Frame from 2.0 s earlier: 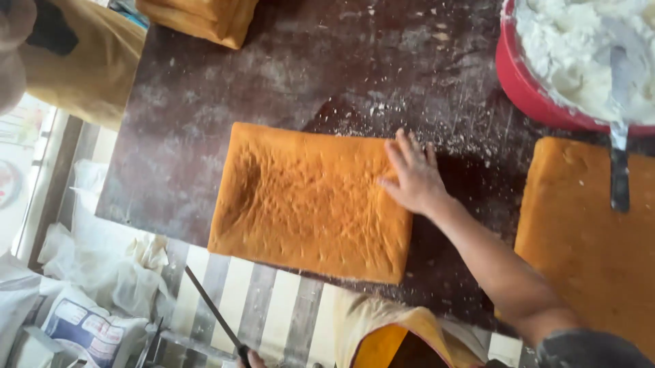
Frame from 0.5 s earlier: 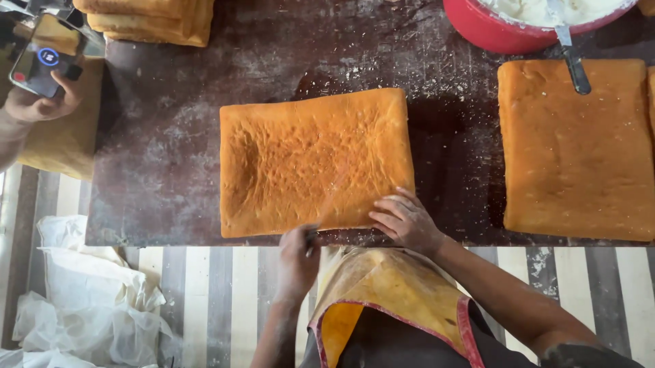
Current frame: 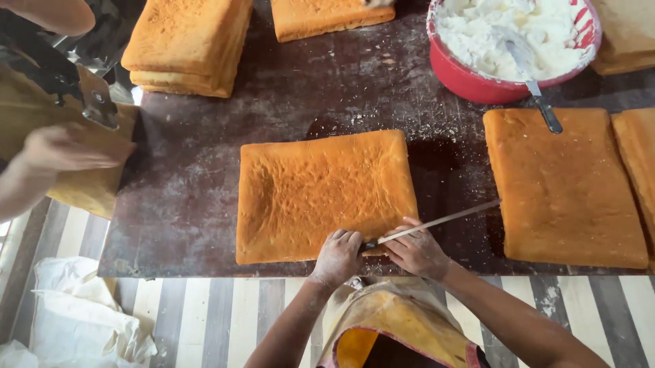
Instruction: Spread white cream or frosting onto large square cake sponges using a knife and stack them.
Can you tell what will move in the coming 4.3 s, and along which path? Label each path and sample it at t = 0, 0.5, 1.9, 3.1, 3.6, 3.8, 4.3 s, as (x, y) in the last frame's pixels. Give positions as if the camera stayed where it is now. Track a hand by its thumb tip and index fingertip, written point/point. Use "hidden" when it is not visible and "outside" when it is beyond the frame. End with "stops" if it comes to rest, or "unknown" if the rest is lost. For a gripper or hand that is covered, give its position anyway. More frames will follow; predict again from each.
long serrated knife with black handle: (430, 224) (409, 202) (302, 167) (331, 155) (313, 205) (327, 212) (293, 196)
left hand: (359, 254)/(358, 244) (358, 248)/(354, 241) (320, 221)/(305, 209) (343, 208)/(329, 185) (321, 257)/(308, 240) (330, 261)/(318, 240) (308, 238)/(297, 227)
right hand: (388, 253)/(383, 242) (383, 255)/(376, 233) (302, 171)/(295, 144) (376, 167)/(381, 142) (365, 242)/(370, 208) (360, 293)/(344, 273) (434, 250)/(428, 224)

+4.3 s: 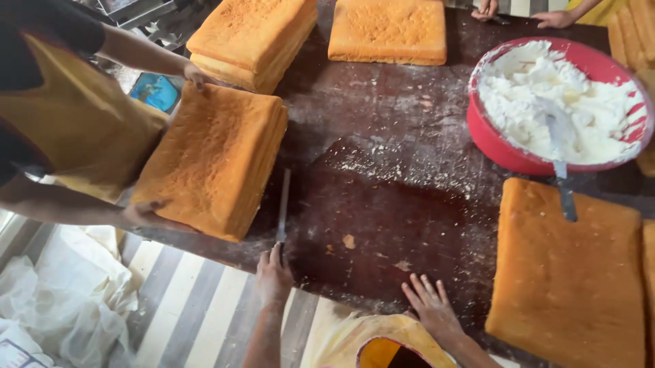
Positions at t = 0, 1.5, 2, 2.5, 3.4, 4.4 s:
long serrated knife with black handle: (283, 213) (385, 136) (385, 136) (385, 136) (385, 136) (379, 127)
thin rectangular sponge cake layer: (249, 27) hidden hidden hidden (367, 235) (365, 254)
left hand: (284, 257)/(278, 243) (247, 75)/(246, 51) (236, 58)/(239, 41) outside (308, 210)/(301, 203) (297, 237)/(295, 227)

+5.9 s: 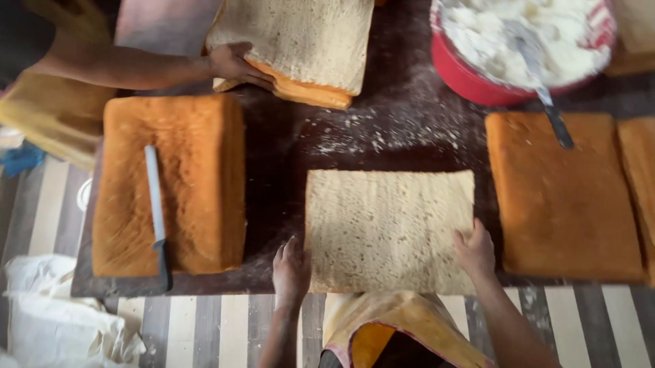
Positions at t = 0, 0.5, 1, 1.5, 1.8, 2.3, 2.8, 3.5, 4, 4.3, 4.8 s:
metal icing spatula with black handle: (542, 92) (542, 92) (542, 92) (559, 53) (539, 26) (532, 36) (537, 49) (446, 158) (347, 261) (397, 238) (464, 251)
left hand: (303, 249)/(292, 237) (303, 233)/(297, 227) (365, 220)/(359, 214) (555, 106)/(547, 84) (513, 55)/(506, 47) (512, 59)/(508, 49) (527, 65)/(519, 63) (441, 217)/(435, 197) (344, 310)/(341, 289) (399, 286)/(392, 270) (442, 284)/(446, 269)
right hand: (456, 231)/(478, 220) (458, 226)/(464, 221) (466, 232)/(471, 219) (527, 224)/(523, 209) (540, 211)/(533, 198) (538, 200)/(528, 189) (531, 198)/(521, 188) (528, 215)/(519, 205) (472, 236)/(475, 212) (470, 232)/(468, 217) (507, 213)/(466, 209)

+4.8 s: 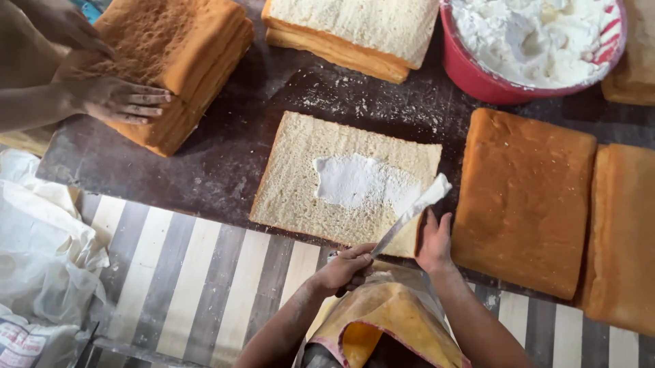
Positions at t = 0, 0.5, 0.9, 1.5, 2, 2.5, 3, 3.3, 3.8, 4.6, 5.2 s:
metal icing spatula with black handle: (394, 231) (316, 208) (386, 208) (302, 176) (293, 174) (276, 167) (368, 191) (287, 186) (379, 238) (362, 224) (346, 200)
left hand: (367, 256)/(378, 246) (320, 246)/(315, 233) (380, 248)/(376, 231) (288, 225)/(293, 201) (265, 214)/(279, 193) (266, 201)/(264, 185) (344, 228)/(347, 214) (273, 230)/(272, 216) (346, 276)/(349, 259) (321, 239)/(331, 230) (309, 226)/(315, 214)
right hand: (449, 211)/(418, 200) (438, 172)/(435, 160) (450, 171)/(433, 158) (425, 184)/(428, 171) (424, 189)/(435, 171) (425, 189)/(438, 172) (425, 191)/(438, 175) (419, 231)/(428, 214) (419, 243)/(430, 228) (403, 259)/(413, 246) (406, 269)/(420, 249)

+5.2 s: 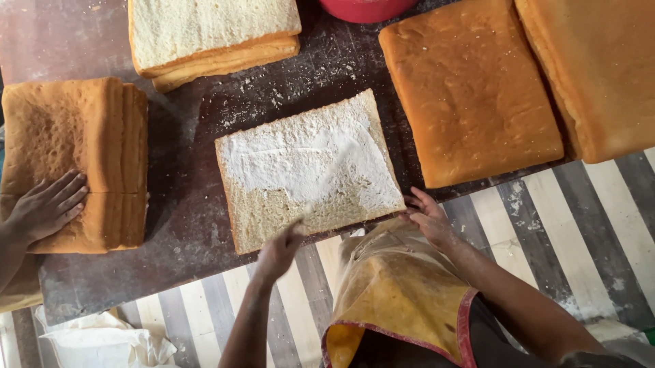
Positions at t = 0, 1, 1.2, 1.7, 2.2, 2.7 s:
metal icing spatula with black handle: (322, 189) (356, 203) (341, 166) (303, 196) (279, 257) outside
left hand: (300, 235)/(301, 221) (323, 237)/(326, 222) (329, 209)/(326, 195) (317, 238)/(310, 226) (327, 239)/(316, 229) (361, 54)/(357, 40)
right hand: (411, 214)/(413, 188) (407, 208)/(419, 182) (407, 209)/(418, 183) (412, 193)/(415, 164) (413, 170)/(406, 143) (446, 136)/(436, 116)

